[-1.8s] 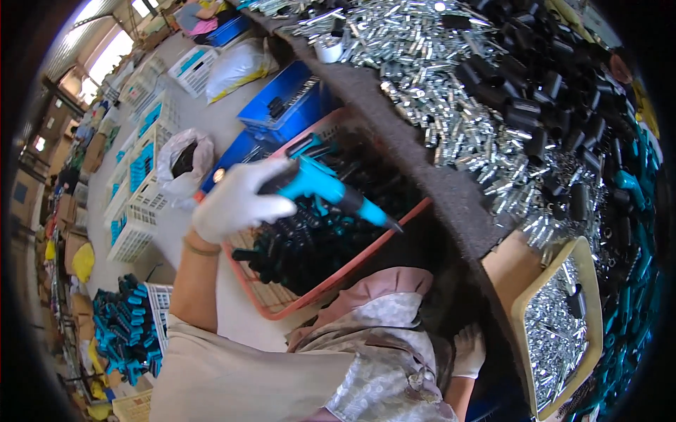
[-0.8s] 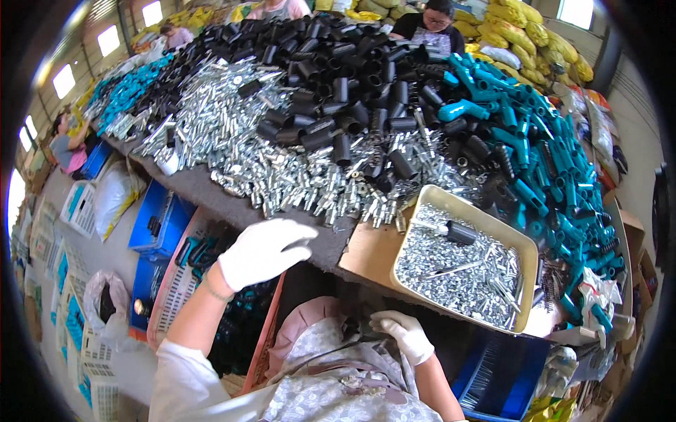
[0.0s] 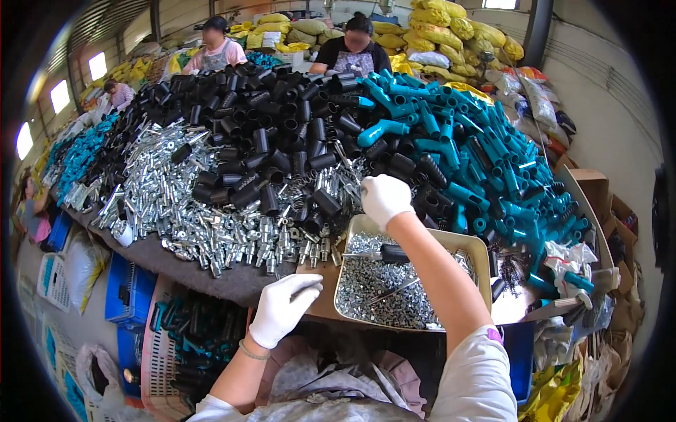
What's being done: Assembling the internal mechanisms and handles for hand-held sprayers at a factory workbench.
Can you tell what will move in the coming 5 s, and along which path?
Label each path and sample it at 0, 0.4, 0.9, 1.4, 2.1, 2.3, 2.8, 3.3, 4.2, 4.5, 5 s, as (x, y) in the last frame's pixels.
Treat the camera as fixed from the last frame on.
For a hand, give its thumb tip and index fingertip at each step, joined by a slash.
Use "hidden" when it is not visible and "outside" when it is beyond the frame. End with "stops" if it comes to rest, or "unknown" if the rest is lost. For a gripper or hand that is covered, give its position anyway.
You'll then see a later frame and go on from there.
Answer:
slotted silver metal barrel: hidden (320, 275) (320, 301) (300, 302) (343, 352) (330, 360) (330, 353) (323, 343) (371, 372) (380, 375) (362, 370)
wide wire coil spring: hidden hidden hidden hidden hidden hidden hidden (432, 195) (387, 371) (394, 375) (375, 368)
left hand: (316, 293)/(319, 283) (306, 264)/(322, 261) (301, 290)/(313, 290) (279, 303)/(292, 290) (351, 370)/(347, 314) (334, 369)/(327, 321) (329, 360)/(323, 317) (311, 346)/(290, 302) (371, 386)/(380, 360) (372, 381)/(377, 366) (353, 378)/(356, 366)
right hand: (364, 193)/(368, 192) (359, 276)/(350, 264) (386, 181)/(386, 177) (391, 189)/(400, 181) (353, 358)/(354, 339) (442, 203)/(441, 203) (435, 181)/(437, 182) (437, 188)/(432, 189) (391, 380)/(393, 367) (401, 384)/(403, 377) (470, 352)/(471, 347)

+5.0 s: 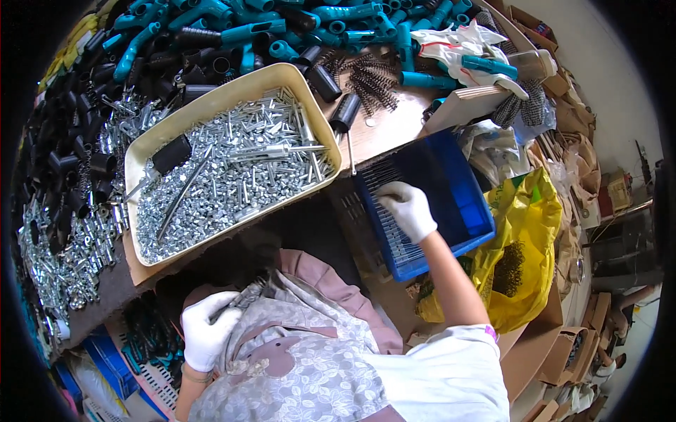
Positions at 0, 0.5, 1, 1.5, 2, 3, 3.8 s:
slotted silver metal barrel: (243, 299) (244, 297) (236, 293) (187, 309) (188, 319) (207, 337) (207, 312)
wide wire coil spring: (257, 287) (257, 280) (247, 271) (189, 276) (194, 284) (216, 322) (216, 298)
metal plunger pin with thick end: hidden hidden (405, 197) (232, 309) (231, 307) (228, 314) hidden
left hand: (237, 314)/(236, 298) (240, 316)/(233, 295) (239, 314)/(230, 284) (197, 327)/(179, 300) (202, 332)/(177, 305) (217, 353)/(198, 328) (210, 329)/(195, 309)
right hand: (380, 202)/(379, 195) (384, 195)/(379, 191) (408, 188)/(408, 184) (231, 322)/(222, 304) (234, 311)/(230, 301) (233, 330)/(215, 312) (235, 311)/(224, 291)

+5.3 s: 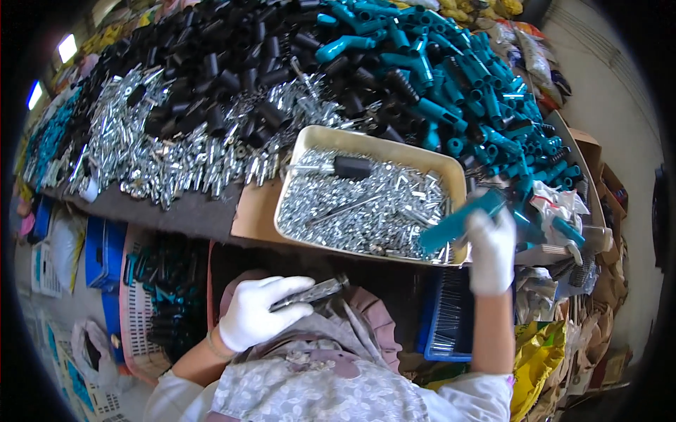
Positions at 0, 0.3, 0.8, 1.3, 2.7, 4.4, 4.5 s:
slotted silver metal barrel: (312, 293) (304, 307) (281, 333) hidden hidden hidden hidden
wide wire coil spring: (337, 283) (325, 301) hidden hidden hidden hidden hidden
teal slotted housing tube: (461, 222) (379, 285) (318, 330) (305, 337) (310, 305) (314, 297) (314, 297)
left hand: (310, 312)/(307, 283) (304, 323)/(303, 295) (298, 354)/(303, 320) (320, 357)/(333, 322) (300, 324)/(304, 300) (300, 316)/(301, 284) unknown
right hand: (469, 213)/(470, 197) (392, 280)/(399, 261) (326, 341)/(330, 316) (315, 342)/(309, 311) (349, 295)/(345, 289) (376, 209)/(379, 209) (377, 208)/(379, 207)

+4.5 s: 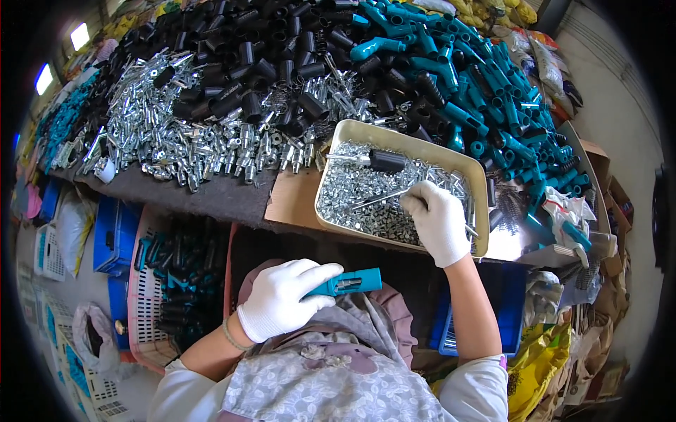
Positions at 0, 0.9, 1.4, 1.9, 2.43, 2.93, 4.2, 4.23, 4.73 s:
teal slotted housing tube: (346, 283) (347, 296) (334, 310) (356, 296) (341, 249) (339, 254) (373, 265) (373, 266) (378, 265)
black plastic sleeve: (494, 218) (494, 218) (494, 218) (494, 218) (494, 218) (494, 218) (502, 225) (502, 225) (508, 207)
right hand: (406, 200)/(408, 199) (358, 278)/(355, 271) (340, 322)/(338, 295) (394, 218)/(400, 215) (376, 271)/(379, 266) (339, 270)/(352, 264) (491, 219)/(502, 212) (492, 221)/(503, 214) (500, 209)/(515, 201)

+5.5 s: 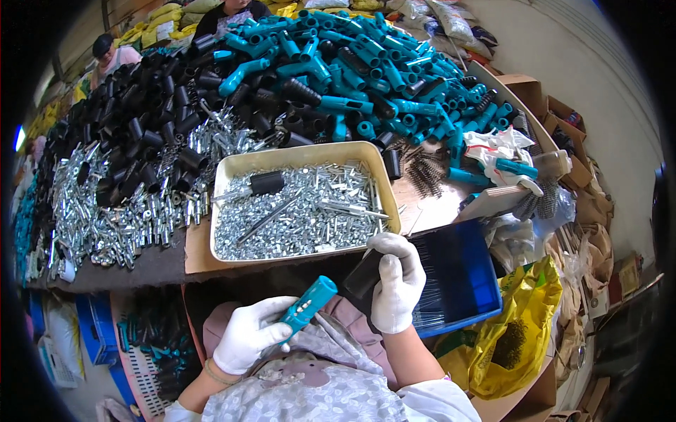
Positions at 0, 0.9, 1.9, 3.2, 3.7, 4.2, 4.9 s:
teal slotted housing tube: (305, 308) (293, 308) (296, 307) (287, 299) (293, 294) (287, 281) (219, 267)
black plastic sleeve: (363, 274) (289, 312) (295, 310) (288, 301) (294, 295) (283, 283) (209, 263)
thin silver metal rod: (371, 245) (407, 232) hidden (303, 201) stops
left hand: (294, 327)/(295, 302) (287, 334)/(293, 310) (294, 327)/(296, 301) (288, 319)/(288, 304) (293, 311)/(297, 292) (282, 299)/(288, 285) (225, 288)/(233, 261)
right hand: (378, 258)/(374, 247) (416, 233)/(411, 226) (400, 216)/(396, 203) (381, 167)/(381, 141) (390, 192)/(396, 192) (393, 176)/(385, 167) (230, 249)/(221, 241)

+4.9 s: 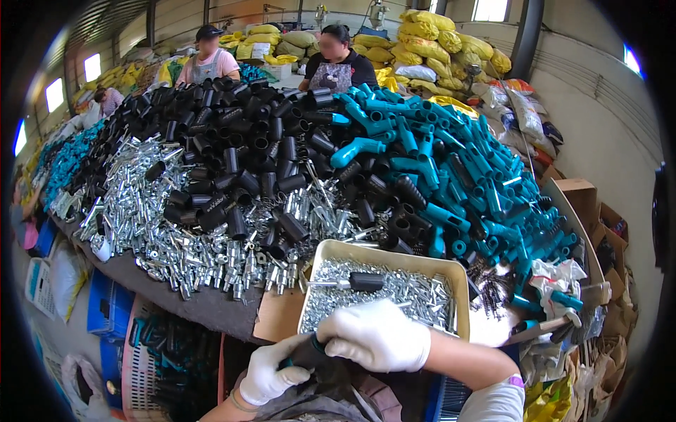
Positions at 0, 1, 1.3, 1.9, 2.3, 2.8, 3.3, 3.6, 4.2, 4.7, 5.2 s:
slotted silver metal barrel: hidden hidden hidden hidden hidden hidden hidden hidden hidden (266, 388) (207, 330)
teal slotted housing tube: (307, 352) (267, 326) (288, 373) (284, 397) (281, 416) (280, 405) (286, 419) (292, 406) (280, 391) (289, 385) (240, 355)
black plastic sleeve: (307, 353) (268, 321) (290, 372) (296, 396) (299, 416) (308, 409) outside (309, 407) (300, 391) (308, 383) (260, 370)
narrow dark coil spring: hidden (274, 292) (304, 353) (328, 389) hidden hidden hidden hidden hidden hidden hidden
teal pistol handle with black grip: (410, 192) (444, 254) (433, 383) (380, 399) (378, 405) (356, 416) (372, 409) (356, 416) (353, 404) (347, 391) (297, 400)
left hand: (309, 373)/(310, 341) (258, 345)/(278, 326) (279, 399)/(294, 360) (288, 414)/(289, 380) outside/(303, 403) outside/(310, 393) outside/(310, 408) (288, 414)/(312, 391) (296, 401)/(302, 373) (277, 384)/(299, 390) (216, 324)/(227, 331)
right hand: (331, 346)/(324, 336) (465, 279)/(486, 208) (450, 403)/(472, 329) (392, 398)/(368, 367) outside outside/(339, 407) outside (347, 421)/(333, 401) (346, 408)/(329, 378) (332, 387)/(329, 370) (293, 397)/(280, 377)

